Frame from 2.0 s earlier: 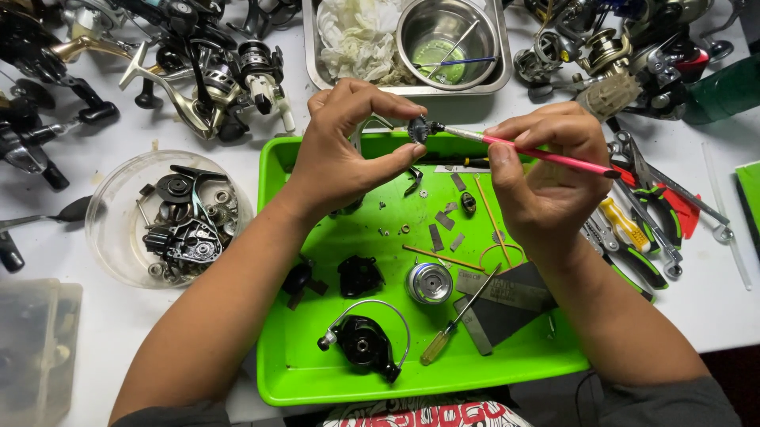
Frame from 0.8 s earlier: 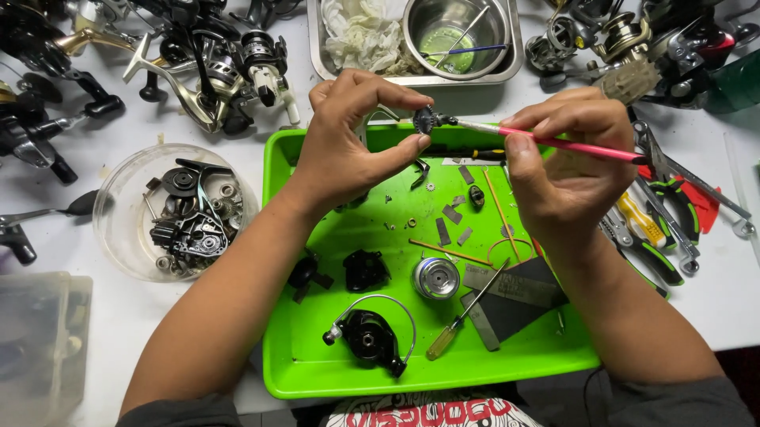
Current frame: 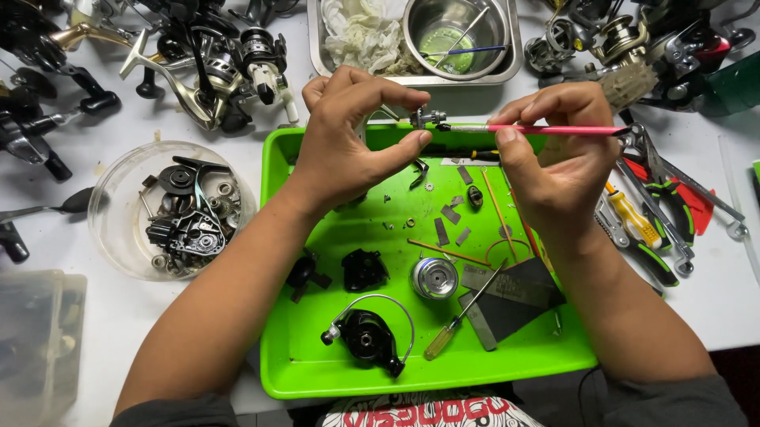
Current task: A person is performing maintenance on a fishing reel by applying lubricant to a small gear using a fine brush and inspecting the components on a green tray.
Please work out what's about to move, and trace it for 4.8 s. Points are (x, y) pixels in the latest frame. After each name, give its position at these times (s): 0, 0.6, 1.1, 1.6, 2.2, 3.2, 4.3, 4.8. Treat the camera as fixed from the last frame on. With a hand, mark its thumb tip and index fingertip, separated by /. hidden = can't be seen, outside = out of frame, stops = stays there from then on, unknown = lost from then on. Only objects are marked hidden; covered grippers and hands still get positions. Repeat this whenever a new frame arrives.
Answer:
pink-handled fine brush: (533, 129) (538, 126) (543, 123) (727, 149) (640, 174) (548, 122) (492, 169) (509, 160)
right hand: (508, 123)/(533, 119) (513, 118)/(540, 120) (516, 113)/(544, 114) (657, 140)/(707, 147) (612, 164)/(652, 165) (527, 119)/(558, 114) (475, 157)/(485, 171) (491, 148)/(510, 159)

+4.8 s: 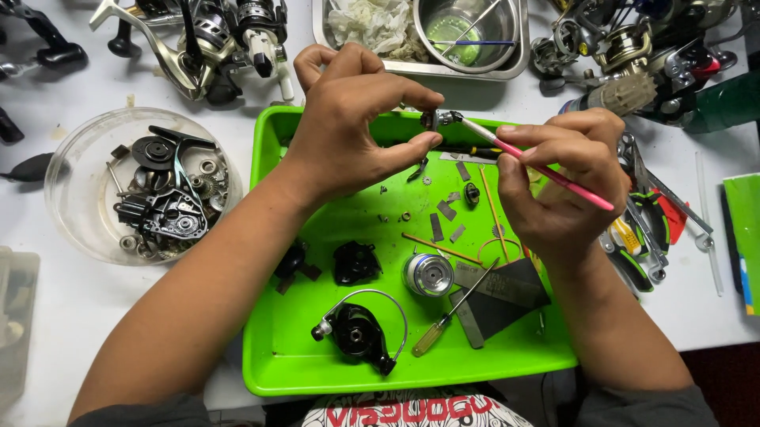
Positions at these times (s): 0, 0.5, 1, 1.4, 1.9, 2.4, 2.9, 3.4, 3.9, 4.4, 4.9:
small metal gear with shaft: (435, 119) (435, 118) (429, 107) (431, 109) (430, 110) (439, 125) (447, 132) (456, 138) (462, 146) (463, 148) (433, 87)
pink-handled fine brush: (528, 160) (512, 170) (509, 176) (503, 171) (537, 166) (541, 161) (550, 143) (557, 132) (552, 126) (553, 126) (546, 135)
left hand: (441, 137)/(438, 102) (443, 139)/(433, 103) (436, 126)/(423, 101) (439, 130)/(426, 103) (437, 132)/(433, 93) (444, 134)/(443, 112) (446, 134)/(448, 123) (450, 133)/(456, 132) (449, 142)/(457, 141) (450, 144)/(455, 139) (422, 100)/(421, 87)
right hand: (510, 146)/(531, 159) (496, 153)/(514, 167) (494, 161)/(509, 180) (492, 155)/(500, 172) (518, 151)/(543, 162) (516, 147)/(544, 152) (525, 132)/(548, 136) (537, 128)/(558, 125) (537, 122)/(561, 117) (540, 120)/(562, 117) (527, 134)/(551, 131)

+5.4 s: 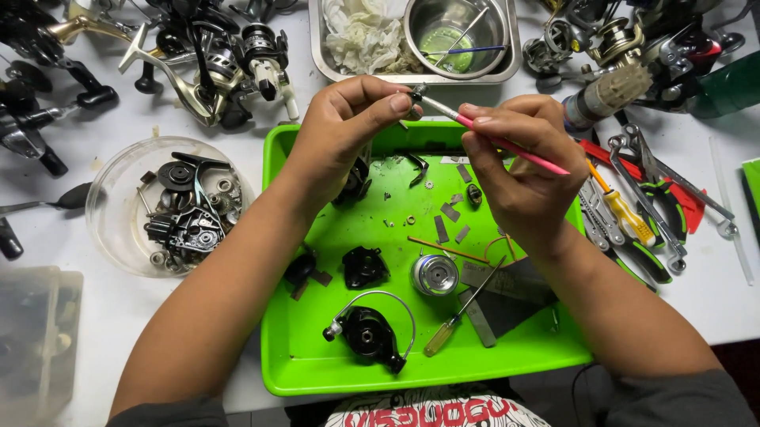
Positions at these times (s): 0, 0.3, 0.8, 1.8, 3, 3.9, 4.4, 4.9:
small metal gear with shaft: (417, 94) (415, 90) (412, 90) (420, 97) (451, 139) (413, 101) (434, 120) (442, 131)
pink-handled fine brush: (489, 134) (492, 135) (487, 140) (480, 147) (541, 99) (514, 138) (471, 158) (473, 169)
left hand: (406, 104)/(408, 98) (403, 100)/(406, 93) (399, 97)/(406, 91) (414, 112)/(411, 93) (439, 142)/(442, 140) (417, 119)/(407, 90) (433, 136)/(426, 107) (441, 148)/(440, 118)
right hand: (466, 133)/(479, 124) (474, 131)/(483, 131) (470, 135)/(476, 139) (462, 136)/(464, 147) (533, 106)/(551, 76) (481, 128)/(487, 126) (448, 133)/(454, 139) (453, 146)/(459, 144)

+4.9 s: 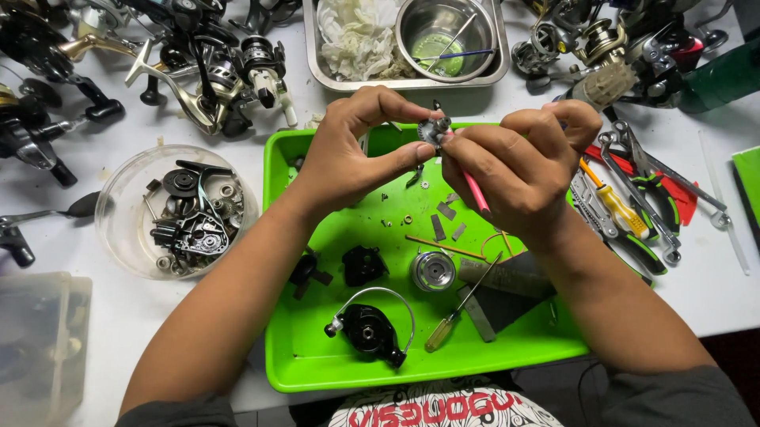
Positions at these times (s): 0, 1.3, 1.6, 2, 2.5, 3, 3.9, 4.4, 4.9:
small metal gear with shaft: (432, 132) (437, 153) (433, 158) (425, 143) (416, 124) (422, 156) (421, 154) (419, 145) (413, 139)
pink-handled fine brush: (463, 166) (467, 171) (463, 175) (510, 145) (651, 160) (584, 186) (577, 186) (639, 110) (511, 125)
left hand: (433, 148)/(431, 120) (425, 138)/(425, 160) (433, 148)/(436, 163) (426, 146)/(428, 150) (415, 128)/(413, 125) (420, 165)/(422, 150) (419, 161)/(420, 153) (421, 151)/(416, 147) (416, 142)/(411, 143)
right hand: (443, 145)/(449, 143) (457, 155)/(451, 163) (459, 163)/(449, 169) (489, 127)/(496, 133) (616, 146)/(621, 145) (561, 181)/(575, 180) (556, 182)/(566, 176) (638, 103)/(653, 99) (492, 128)/(503, 116)

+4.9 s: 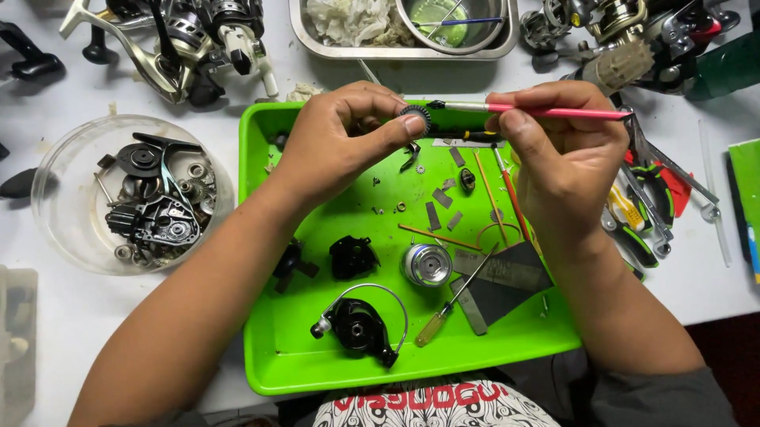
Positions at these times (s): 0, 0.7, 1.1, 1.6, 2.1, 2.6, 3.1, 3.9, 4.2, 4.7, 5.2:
small metal gear with shaft: (414, 121) (413, 117) (413, 115) (412, 115) (414, 115) (399, 111) (394, 113) (404, 108) (396, 95) stops
pink-handled fine brush: (530, 110) (519, 125) (511, 136) (504, 149) (521, 150) (629, 186) (571, 178) (659, 107) (533, 137) (489, 140) (489, 147)
left hand: (419, 125)/(411, 125) (417, 120)/(412, 123) (418, 120)/(411, 122) (418, 120)/(412, 121) (418, 120)/(412, 122) (399, 120)/(397, 110) (394, 121)/(391, 108) (410, 115)/(405, 112) (402, 100)/(392, 107) stops
right hand: (507, 113)/(521, 100) (491, 125)/(508, 117) (481, 132)/(496, 130) (475, 136)/(484, 143) (495, 137)/(507, 142) (606, 181)/(626, 168) (553, 179)/(564, 175) (630, 101)/(661, 94) (497, 129)/(517, 130) (464, 130)/(474, 131) (462, 135)/(471, 137)

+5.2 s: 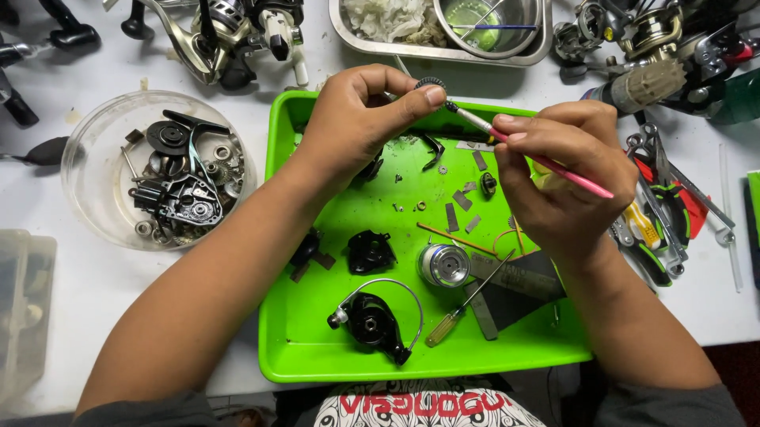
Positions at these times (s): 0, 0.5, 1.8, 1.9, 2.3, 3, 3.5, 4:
small metal gear with shaft: (431, 91) (432, 92) (435, 97) (436, 96) (436, 100) (435, 95) (453, 125) (439, 87)
pink-handled fine brush: (526, 149) (513, 156) (543, 123) (553, 116) (553, 127) (531, 139) (567, 144) (532, 136)
left hand: (441, 94)/(423, 106) (440, 94)/(424, 107) (446, 99)/(428, 115) (445, 98)/(428, 115) (444, 99)/(426, 115) (443, 100)/(426, 112) (458, 140)/(449, 126) (439, 93)/(434, 92)
right hand: (499, 136)/(509, 139) (486, 149)/(494, 152) (516, 118)/(540, 113) (522, 113)/(547, 111) (529, 119)/(550, 115) (503, 134)/(518, 134) (540, 124)/(542, 124) (511, 127)/(516, 121)

